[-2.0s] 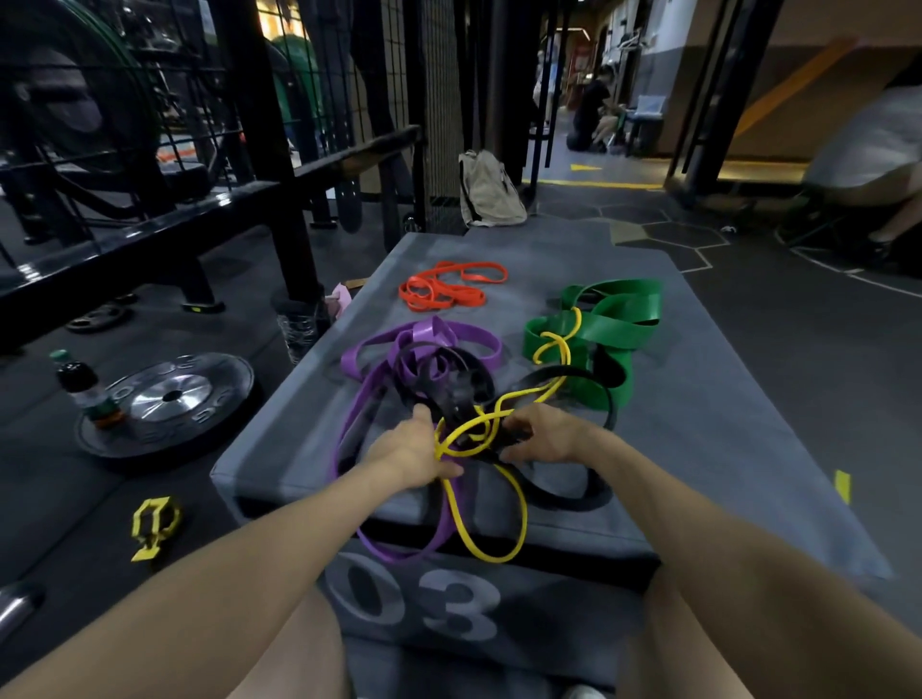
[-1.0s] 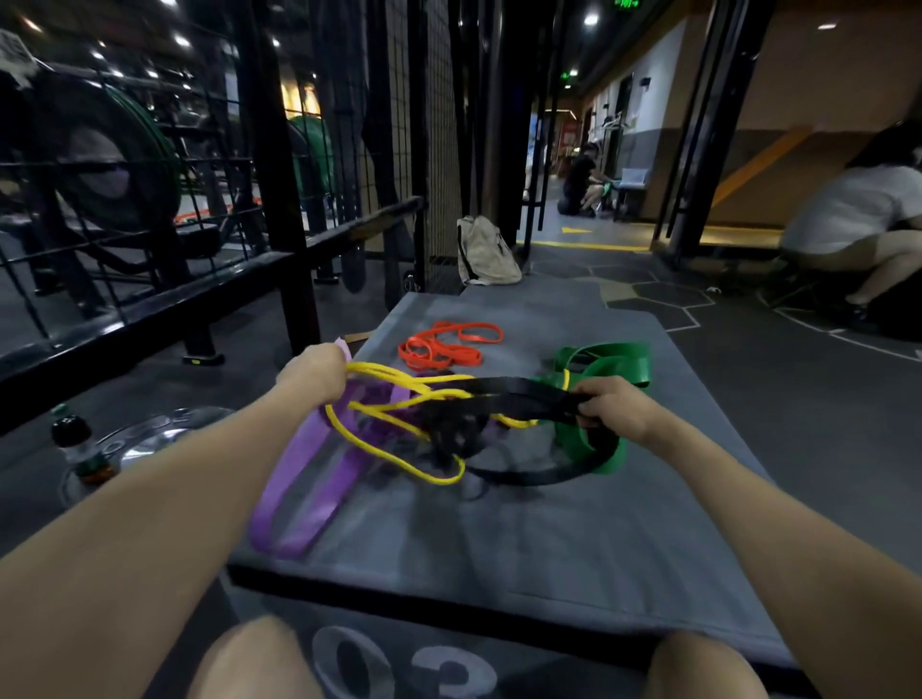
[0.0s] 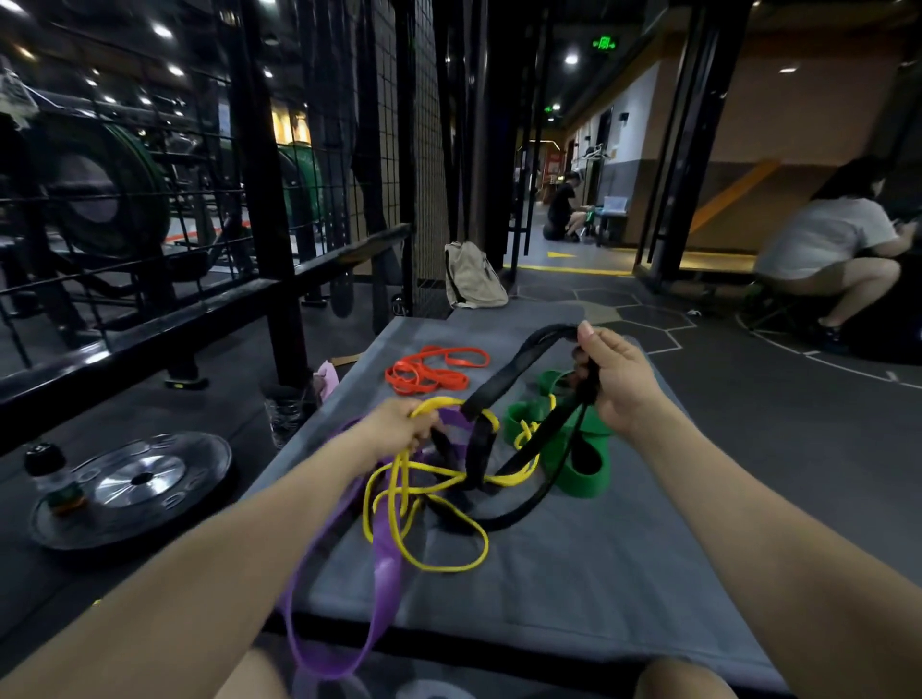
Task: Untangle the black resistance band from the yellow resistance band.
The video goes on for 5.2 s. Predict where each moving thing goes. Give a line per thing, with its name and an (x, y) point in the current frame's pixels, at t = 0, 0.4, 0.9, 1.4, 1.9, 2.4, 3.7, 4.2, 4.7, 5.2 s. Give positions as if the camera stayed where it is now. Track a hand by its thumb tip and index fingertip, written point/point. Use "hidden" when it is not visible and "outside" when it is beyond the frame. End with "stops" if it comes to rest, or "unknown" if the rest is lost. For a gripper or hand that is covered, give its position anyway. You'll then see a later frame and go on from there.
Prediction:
black resistance band: (497, 432) (487, 451) (465, 418) (456, 343) (469, 383) (443, 402) (474, 410) (413, 424) (431, 409) (464, 410)
yellow resistance band: (425, 483) (408, 462) (389, 448) (392, 424) (397, 440) (429, 507) stops
left hand: (432, 415)/(438, 431) (376, 378)/(393, 382) (346, 347)/(353, 359) (341, 322)/(348, 341) (387, 357)/(375, 358) (405, 281)/(405, 281) (379, 307)/(372, 334) (334, 301)/(335, 321) (355, 315)/(351, 323) (416, 344)/(408, 350)
right hand: (576, 329)/(573, 346) (547, 404)/(567, 420) (565, 366)/(566, 373) (560, 244)/(566, 255) (527, 275)/(551, 318) (470, 348)/(476, 343) (572, 329)/(572, 334) (599, 376)/(607, 394) (621, 288)/(626, 272) (592, 327)/(608, 316)

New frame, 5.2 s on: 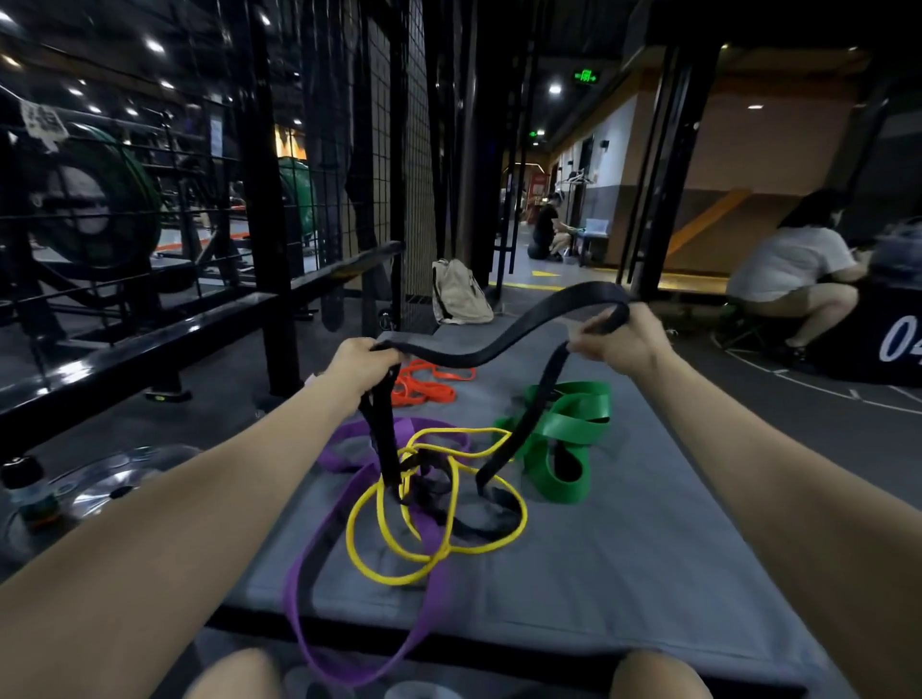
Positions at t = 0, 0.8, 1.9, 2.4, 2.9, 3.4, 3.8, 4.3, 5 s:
black resistance band: (454, 418) (472, 418) (434, 407) (387, 452) (360, 480) (376, 461) (390, 462) (389, 507) (359, 493)
yellow resistance band: (435, 504) (435, 504) (435, 504) (417, 543) (404, 545) (409, 491) (426, 474) (440, 495) (415, 524)
left hand: (410, 356)/(402, 361) (504, 374)/(486, 360) (423, 295)/(424, 305) (365, 355)/(367, 364) (339, 368)/(335, 368) (318, 398)/(327, 385) (320, 404)/(314, 390) (350, 452)/(357, 437) (337, 455)/(338, 440)
right hand: (570, 342)/(585, 333) (526, 254)/(522, 274) (446, 417)/(464, 415) (444, 459)/(427, 466) (387, 489)/(374, 487) (466, 409)/(462, 428) (521, 416)/(518, 421) (491, 475)/(491, 482) (412, 515)/(394, 510)

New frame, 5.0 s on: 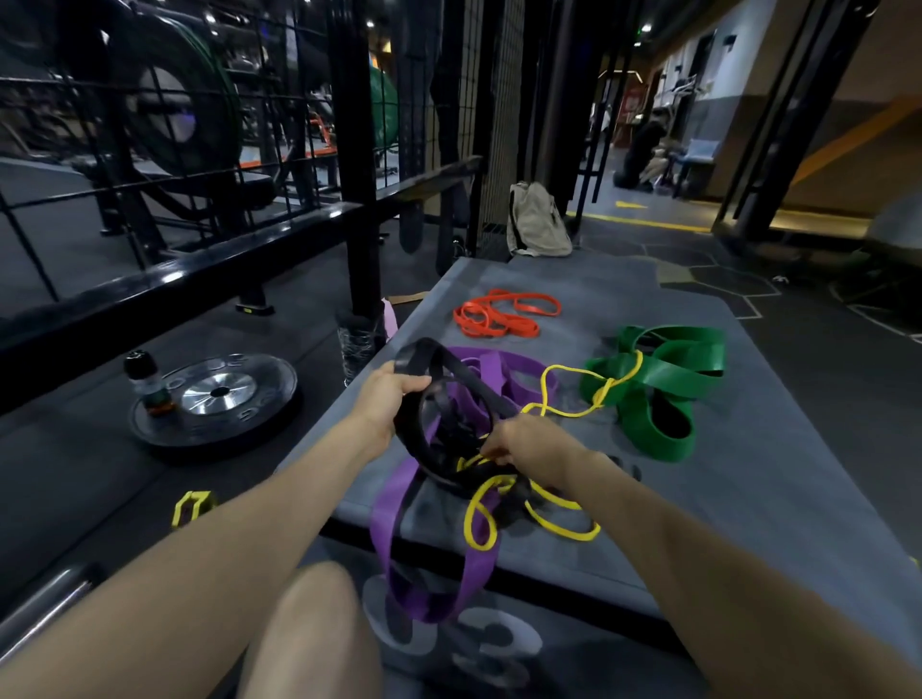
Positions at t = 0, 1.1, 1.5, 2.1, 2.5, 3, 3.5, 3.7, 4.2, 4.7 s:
black resistance band: (449, 425) (455, 445) (475, 427) (471, 442) (471, 439) (454, 442) (493, 457) (494, 458) (435, 437) (495, 443)
yellow resistance band: (516, 468) (523, 468) (551, 455) (532, 421) (547, 430) (549, 432) (555, 448) (557, 438) (532, 473) (568, 411)
left hand: (427, 384)/(429, 368) (476, 414)/(444, 404) (472, 415)/(446, 394) (440, 371)/(414, 350) (445, 379)/(424, 357) (408, 411)/(373, 379) (488, 473)/(478, 428) (466, 474)/(483, 445) (440, 511)/(455, 513) (474, 433)/(492, 426)
right hand: (502, 455)/(481, 446) (519, 506)/(513, 479) (529, 399)/(555, 408) (614, 341)/(619, 353) (651, 393)/(663, 403) (492, 465)/(497, 452) (526, 402)/(518, 414) (551, 378)/(543, 372) (503, 434)/(476, 411) (659, 306)/(654, 317)

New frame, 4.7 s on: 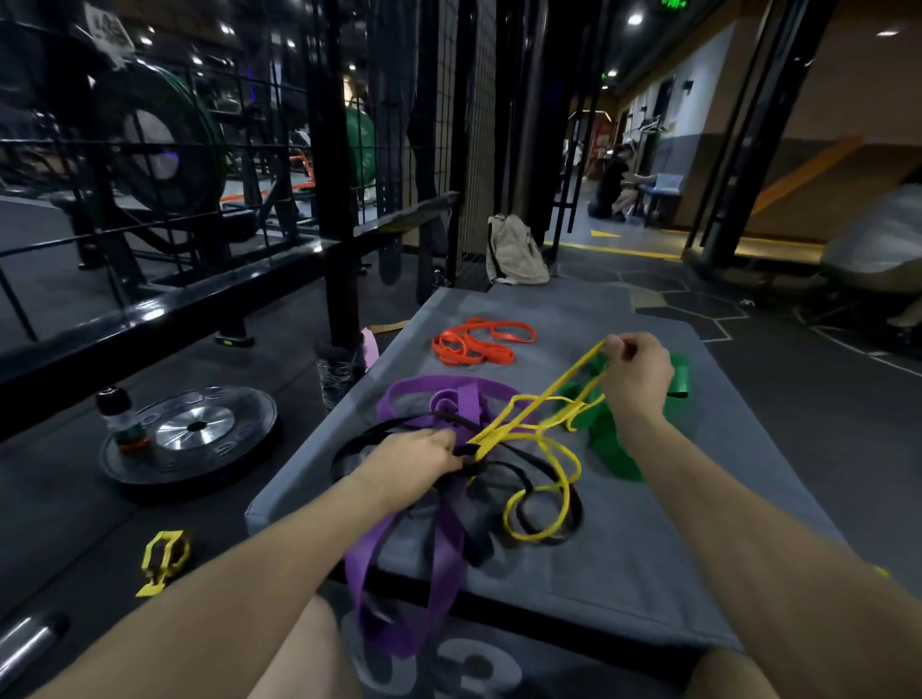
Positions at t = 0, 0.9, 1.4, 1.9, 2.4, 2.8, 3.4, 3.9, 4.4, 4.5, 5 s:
black resistance band: (468, 468) (456, 483) (446, 494) (463, 470) (437, 438) (461, 441) (435, 433) (451, 490) stops
yellow resistance band: (536, 435) (542, 451) (559, 432) (595, 390) (558, 374) (621, 350) (580, 387) (623, 486) (543, 426) (553, 424) (577, 473)
purple resistance band: (429, 497) (429, 497) (429, 497) (429, 497) (429, 497) (429, 497) (429, 497) (429, 497) (429, 497) (429, 497) (448, 482)
left hand: (448, 459)/(465, 451) (421, 514)/(442, 501) (481, 493)/(466, 447) (506, 385)/(509, 387) (442, 331)/(438, 336) (494, 322)/(502, 327) (426, 288)/(416, 308) (468, 302)/(469, 311) (487, 375)/(486, 366) (485, 422)/(478, 410) (455, 429)/(448, 439)
right hand: (617, 333)/(614, 344) (535, 475)/(549, 439) (563, 431)/(570, 427) (581, 417)/(580, 383) (631, 397)/(634, 391) (622, 351)/(614, 349) (647, 400)/(651, 407) (565, 458)/(555, 382) (549, 311)/(546, 336) (569, 323)/(567, 344) (619, 452)/(623, 455)

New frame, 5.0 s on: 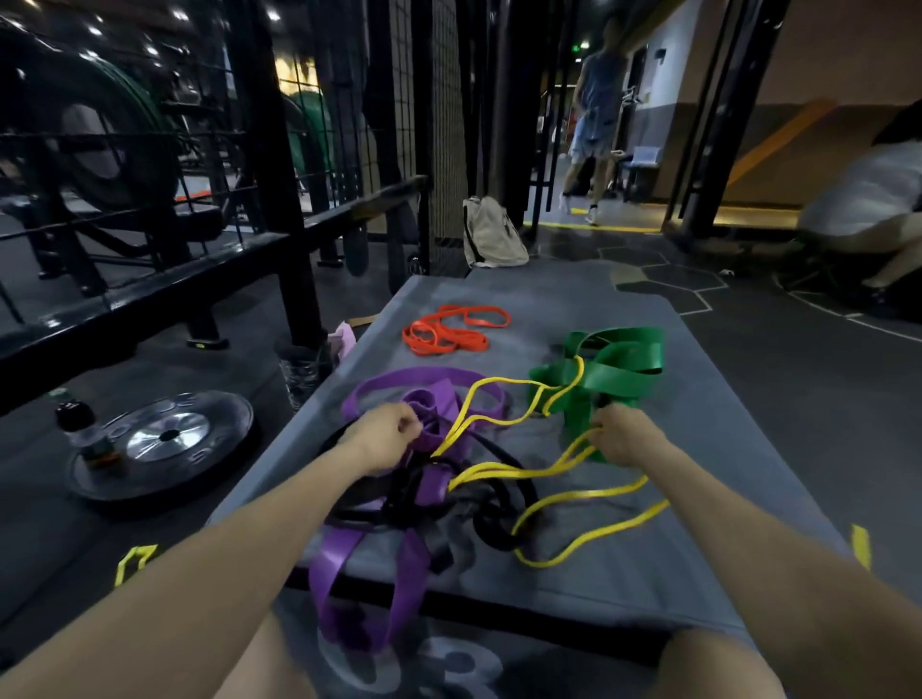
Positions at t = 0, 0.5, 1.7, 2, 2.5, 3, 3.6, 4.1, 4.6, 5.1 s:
black resistance band: (418, 497) (427, 470) (420, 487) (404, 389) (378, 231) (341, 219) (340, 280) (344, 269) (331, 270) (320, 266)
yellow resistance band: (533, 468) (518, 433) (539, 455) (522, 456) (422, 408) (334, 360) (334, 360) (334, 360) (348, 379) (396, 350)
purple resistance band: (411, 483) (418, 480) (418, 476) (402, 458) (401, 400) (365, 403) (421, 401) (400, 415) (407, 426) (427, 422)
left hand: (419, 426)/(412, 436) (432, 421)/(430, 415) (404, 526)/(415, 454) (375, 363)/(377, 349) (329, 187)/(360, 172) (315, 183)/(348, 155) (291, 266)/(317, 264) (324, 235)/(337, 220) (315, 248)/(332, 220) (303, 277)/(310, 252)
right hand: (590, 438)/(594, 439) (481, 421)/(461, 400) (561, 455)/(552, 454) (579, 441)/(570, 442) (547, 401)/(551, 406) (409, 307)/(431, 316) (496, 254)/(507, 257) (444, 311)/(427, 293) (432, 307)/(443, 308) (476, 260)/(477, 259)

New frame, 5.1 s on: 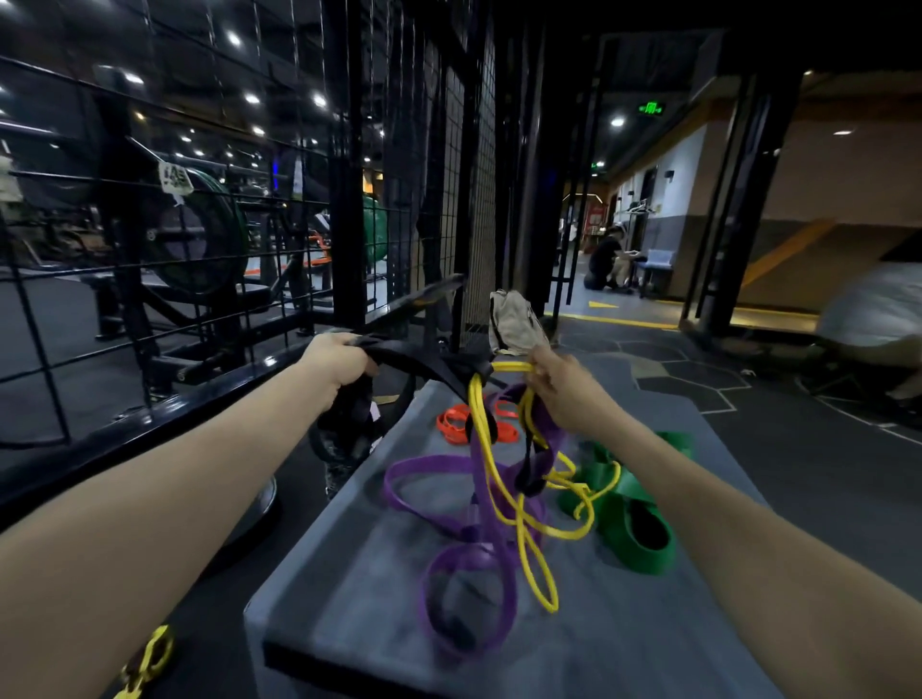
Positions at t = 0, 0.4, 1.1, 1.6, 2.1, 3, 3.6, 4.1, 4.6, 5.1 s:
black resistance band: (403, 375) (399, 396) (448, 504) (469, 561) (469, 561) (520, 565) (498, 587) (508, 610) (531, 619) (524, 602)
yellow resistance band: (526, 483) (530, 443) (547, 506) (568, 526) (569, 543) (573, 588) (570, 523) (535, 429) (558, 496) (559, 520)
purple resistance band: (475, 519) (479, 513) (492, 544) (496, 542) (496, 542) (491, 543) (498, 543) (454, 469) (468, 502) (465, 506)
left hand: (376, 377)/(383, 355) (368, 406)/(373, 385) (376, 478)/(383, 472) (456, 496)/(463, 471) (486, 513)/(463, 515) (560, 554)/(558, 527) (499, 476)/(506, 464) (464, 352)/(471, 345) (465, 479)/(473, 457) (477, 513)/(483, 504)
right hand: (527, 371)/(527, 369) (617, 398)/(627, 396) (604, 464)/(608, 478) (586, 487)/(592, 498) (601, 552)/(591, 557) (606, 536)/(610, 530) (602, 504)/(603, 522) (601, 488)/(603, 492) (563, 557)/(582, 566) (599, 540)/(593, 529)

